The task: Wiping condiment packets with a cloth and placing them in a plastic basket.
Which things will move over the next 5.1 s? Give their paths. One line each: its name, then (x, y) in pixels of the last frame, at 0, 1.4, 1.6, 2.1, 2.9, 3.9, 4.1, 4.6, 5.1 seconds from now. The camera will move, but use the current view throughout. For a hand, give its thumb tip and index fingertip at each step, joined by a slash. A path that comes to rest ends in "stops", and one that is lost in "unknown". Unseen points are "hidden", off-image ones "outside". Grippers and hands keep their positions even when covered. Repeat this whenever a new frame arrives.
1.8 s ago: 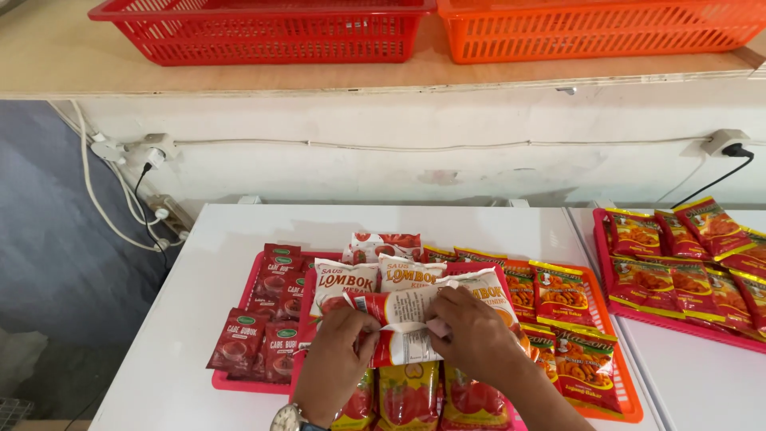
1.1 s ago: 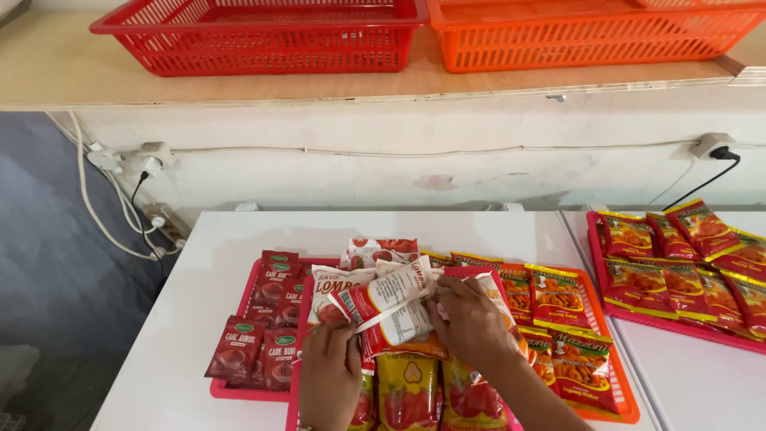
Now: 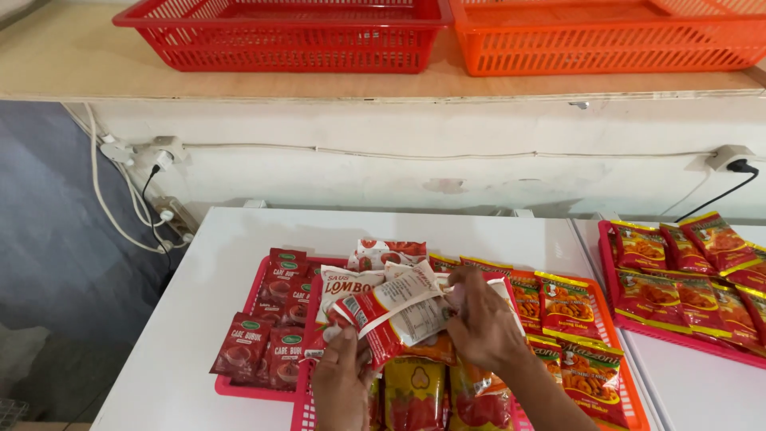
red and white Saus Lombok Merah packet: (390, 314) (369, 330) (368, 323) (378, 325) (395, 294) (386, 313) (393, 314) (385, 309) (386, 306)
pale pink cloth: (452, 299) (400, 331) (406, 314) (417, 278) (348, 335) (405, 291) (442, 257) (440, 283) (437, 311)
left hand: (350, 331)/(362, 327) (334, 354)/(342, 354) (357, 344)/(359, 345) (348, 347)/(353, 339) (364, 346)/(353, 313) (357, 336)/(367, 327) (354, 339)/(366, 328) (380, 334)/(368, 313) (356, 325)/(352, 332)
right hand: (458, 313)/(456, 284) (411, 332)/(404, 323) (389, 326)/(382, 309) (424, 308)/(417, 297) (382, 338)/(370, 323) (415, 305)/(406, 289) (452, 272)/(447, 264) (424, 295)/(409, 275) (437, 276)/(433, 268)

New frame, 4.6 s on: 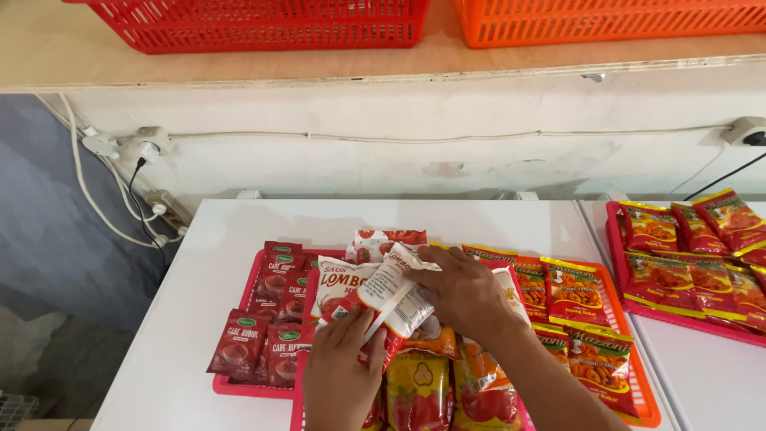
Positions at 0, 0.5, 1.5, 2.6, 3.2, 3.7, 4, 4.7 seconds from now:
red and white Saus Lombok Merah packet: (385, 305) (386, 302) (396, 309) (392, 304) (373, 329) (375, 324) (370, 335) (375, 355)
pale pink cloth: (442, 277) (439, 306) (452, 343) (349, 367) (399, 286) (366, 329) (358, 321) (420, 278)
left hand: (380, 331)/(367, 310) (356, 322)/(352, 329) (371, 316)/(368, 316) (382, 344)/(371, 327) (365, 369)/(360, 336) (348, 371)/(353, 336) (366, 357)/(361, 338) (343, 352)/(364, 342)
right hand: (426, 291)/(409, 271) (438, 270)/(434, 261) (429, 293)/(418, 282) (380, 361)/(370, 355) (408, 316)/(403, 313) (383, 364)/(369, 330) (372, 364)/(356, 341) (434, 284)/(429, 265)

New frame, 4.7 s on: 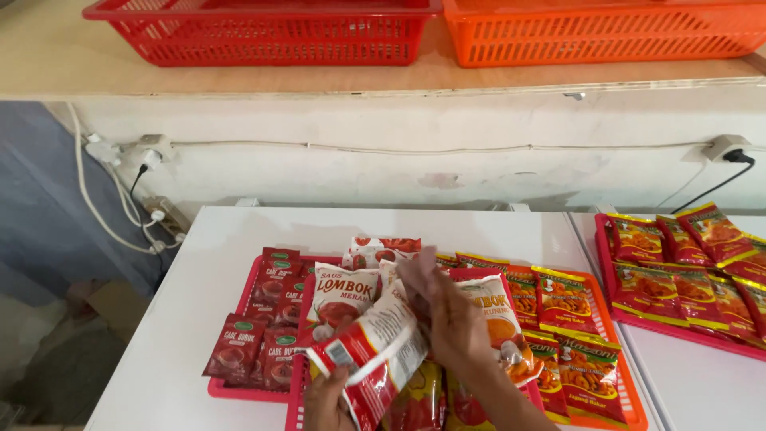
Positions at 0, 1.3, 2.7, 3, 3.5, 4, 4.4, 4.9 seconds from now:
red and white Saus Lombok Merah packet: (373, 356) (406, 343) (407, 360) (395, 353) (424, 398) (425, 393) (415, 382) (402, 383)
pale pink cloth: (419, 281) (431, 302) (429, 316) (401, 302) (456, 292) (387, 335) (397, 315) (454, 330)
right hand: (432, 286)/(428, 268) (439, 285)/(414, 296) (455, 308)/(437, 308) (390, 353)/(394, 303) (448, 264)/(440, 272) (392, 343)/(399, 350) (386, 310)/(409, 321) (451, 299)/(431, 287)

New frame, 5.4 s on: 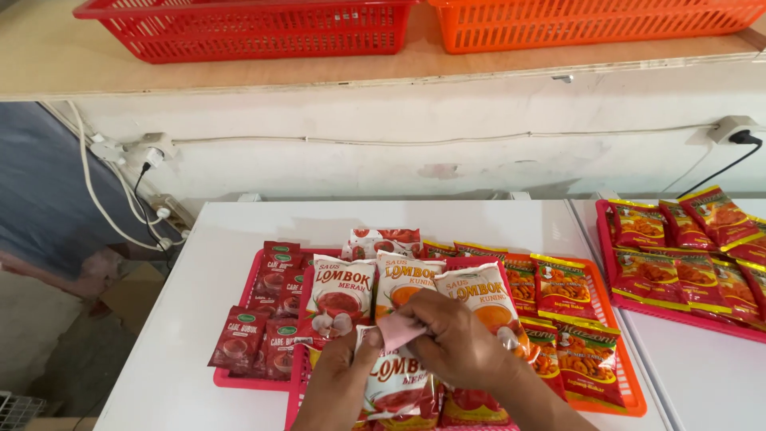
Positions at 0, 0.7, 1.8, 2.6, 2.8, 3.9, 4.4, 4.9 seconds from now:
red and white Saus Lombok Merah packet: (399, 378) (402, 376) (380, 351) (342, 318) (371, 318) (401, 373) (376, 338) (402, 360)
pale pink cloth: (399, 329) (450, 314) (394, 292) (418, 328) (426, 321) (448, 301) (396, 345) (424, 297)
left hand: (378, 334)/(396, 324) (358, 329)/(387, 333) (334, 349)/(362, 338) (258, 328)/(290, 290) (264, 343)/(310, 309) (394, 390)/(390, 361) (377, 346)/(380, 321) (386, 363)/(387, 326)
right hand: (408, 333)/(406, 323) (444, 307)/(416, 287) (398, 290)/(396, 281) (421, 355)/(423, 316) (417, 338)/(413, 299) (439, 303)/(421, 320) (396, 344)/(391, 301) (425, 294)/(413, 285)

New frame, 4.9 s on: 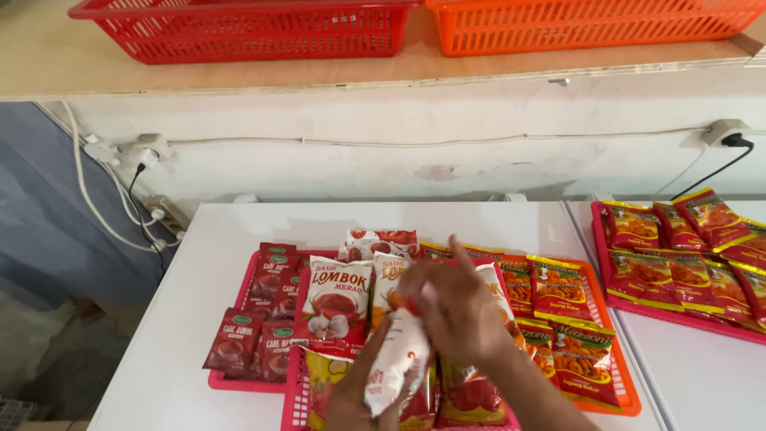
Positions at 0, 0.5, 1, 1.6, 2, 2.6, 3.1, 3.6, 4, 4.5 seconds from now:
red and white Saus Lombok Merah packet: (399, 357) (352, 309) (343, 304) (380, 347) (403, 325) (335, 286) (158, 11) outside outside outside
pale pink cloth: (421, 295) (393, 346) (399, 325) (472, 358) (458, 345) (392, 317) (244, 103) outside outside outside
left hand: (382, 360)/(384, 324) (306, 322)/(358, 306) (314, 314)/(344, 296) (345, 304)/(382, 316) (353, 322)/(386, 314) (324, 309)/(324, 276) (118, 2)/(146, 6) outside (135, 28)/outside (129, 41)/outside
right hand: (423, 291)/(411, 283) (378, 396)/(373, 369) outside/(397, 398) (458, 272)/(420, 271) (435, 344)/(429, 345) (354, 324)/(367, 298) (186, 38)/(219, 79) outside outside/(210, 22) (117, 29)/outside

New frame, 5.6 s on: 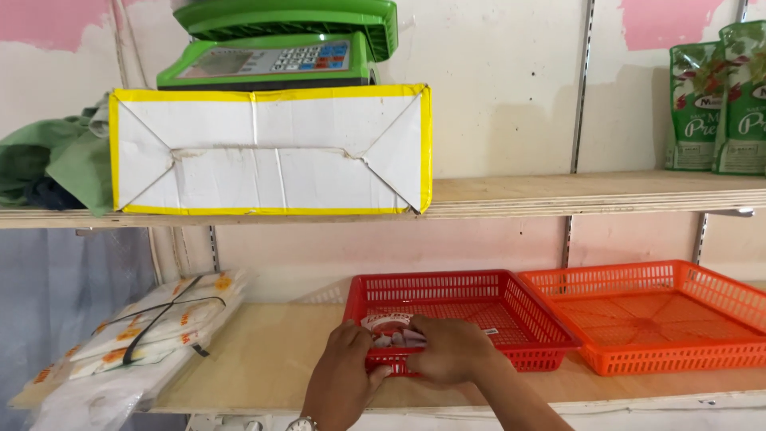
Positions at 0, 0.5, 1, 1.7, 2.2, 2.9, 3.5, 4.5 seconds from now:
pale pink cloth: (414, 336) (478, 353) outside outside outside outside outside outside
left hand: (388, 372)/(372, 336) (402, 372)/(386, 329) outside outside outside outside outside outside
right hand: (412, 358)/(419, 333) (475, 351)/(463, 348) outside outside outside outside outside outside

